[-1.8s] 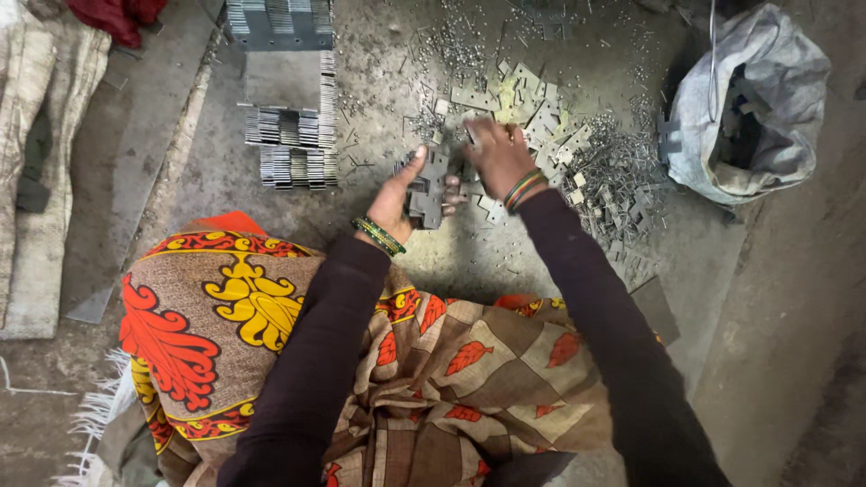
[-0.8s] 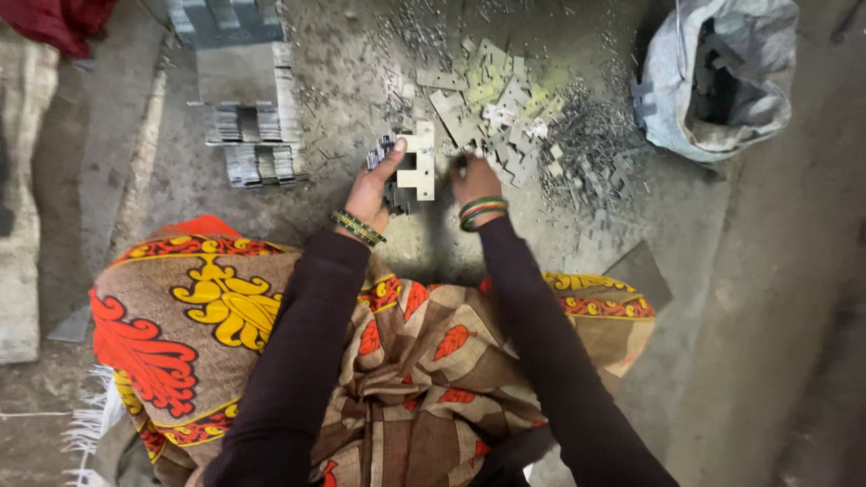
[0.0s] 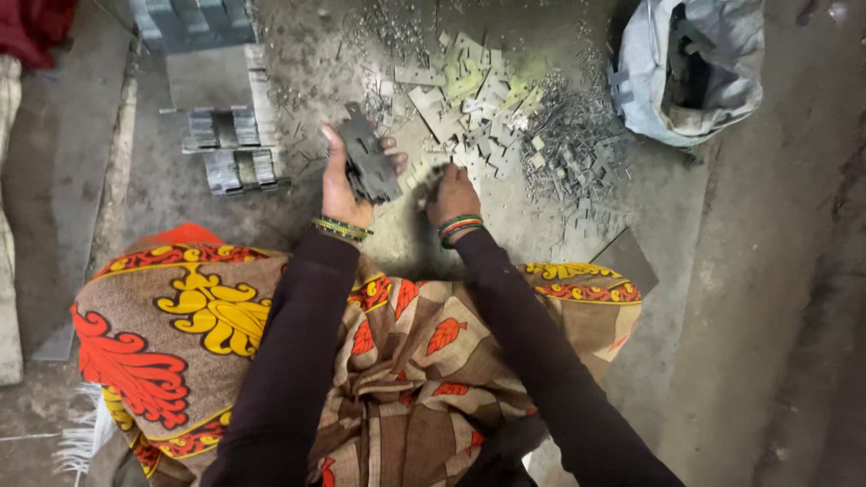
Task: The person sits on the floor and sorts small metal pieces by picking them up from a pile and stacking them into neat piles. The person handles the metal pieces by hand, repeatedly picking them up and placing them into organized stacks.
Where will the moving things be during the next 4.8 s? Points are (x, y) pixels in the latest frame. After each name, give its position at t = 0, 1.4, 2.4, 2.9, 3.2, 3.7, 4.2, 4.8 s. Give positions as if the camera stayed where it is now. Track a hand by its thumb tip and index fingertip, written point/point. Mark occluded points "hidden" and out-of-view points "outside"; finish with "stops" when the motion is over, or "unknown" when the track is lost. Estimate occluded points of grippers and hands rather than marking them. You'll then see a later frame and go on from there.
stack of notched metal plates: (363, 156) (397, 162) (393, 175) (397, 166) (399, 170) (392, 167) stops
left hand: (326, 132)/(373, 126) (393, 150)/(406, 145) (379, 140)/(401, 141) (389, 145)/(405, 140) (394, 147)/(409, 143) (392, 148)/(398, 142) (392, 146)/(397, 142) (380, 148)/(399, 142)
right hand: (435, 201)/(448, 169) (485, 168)/(499, 138) (473, 174)/(479, 166) (481, 165)/(480, 154) (485, 199)/(496, 173) (477, 206)/(500, 183) (481, 229)/(496, 196) (449, 175)/(471, 160)

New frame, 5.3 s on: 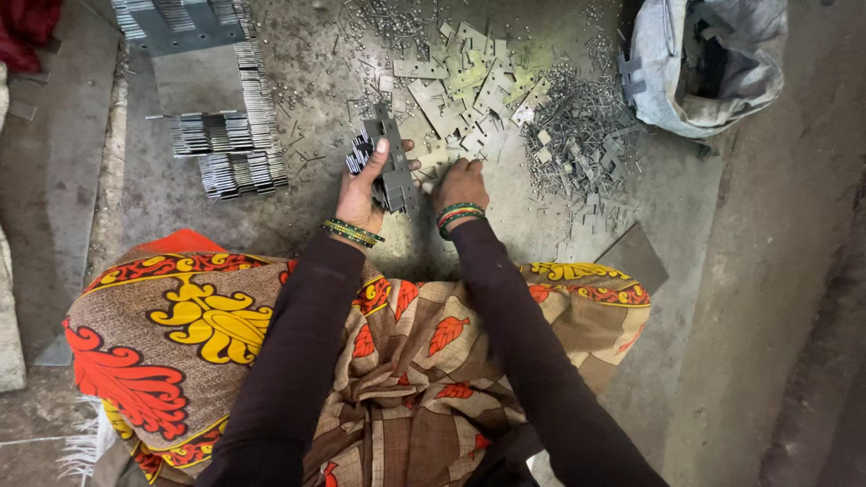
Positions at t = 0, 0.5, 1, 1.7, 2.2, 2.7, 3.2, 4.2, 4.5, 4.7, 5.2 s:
stack of notched metal plates: (384, 160) (386, 159) (390, 163) (396, 172) (401, 175) (393, 170) (397, 176) (393, 166) (391, 166) (405, 167) (388, 158)
left hand: (381, 146)/(391, 134) (372, 142)/(393, 132) (380, 148)/(397, 130) (384, 154)/(409, 138) (381, 153)/(412, 142) (374, 144)/(407, 143) (379, 143)/(405, 145) (384, 144)/(404, 141) (385, 147)/(402, 142) (381, 149)/(404, 146) (361, 140)/(400, 136)
right hand: (439, 190)/(465, 172) (454, 145)/(463, 109) (453, 189)/(460, 142) (439, 174)/(435, 155) (455, 165)/(450, 159) (489, 160)/(483, 125) (467, 160)/(472, 134) (467, 184)/(482, 154) (473, 174)/(478, 157) (467, 151)/(475, 120) (593, 90)/(589, 93)

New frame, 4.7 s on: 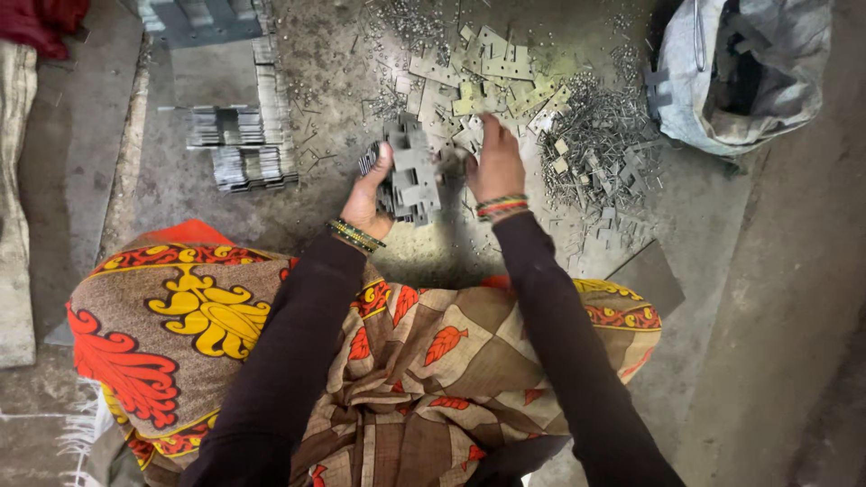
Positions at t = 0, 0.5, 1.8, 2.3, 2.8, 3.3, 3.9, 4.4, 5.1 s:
stack of notched metal plates: (407, 169) (391, 160) (387, 156) (383, 147) (381, 155) (384, 143) (383, 149) (385, 152) (396, 164)
flat metal piece: hidden hidden hidden (491, 128) (605, 102) hidden hidden hidden hidden
left hand: (383, 151)/(408, 148) (362, 140)/(404, 137) (353, 134)/(399, 131) (360, 133)/(392, 126) (367, 138)/(391, 131) (371, 132)/(392, 124) (373, 137)/(391, 126) (378, 137)/(392, 127) (374, 146)/(387, 141)
right hand: (474, 154)/(484, 123) (610, 95)/(606, 97) (508, 125)/(506, 106) (489, 153)/(503, 122) (580, 118)/(582, 118) (511, 122)/(548, 83) (530, 148)/(513, 127) (497, 163)/(508, 134) (462, 192)/(464, 156)

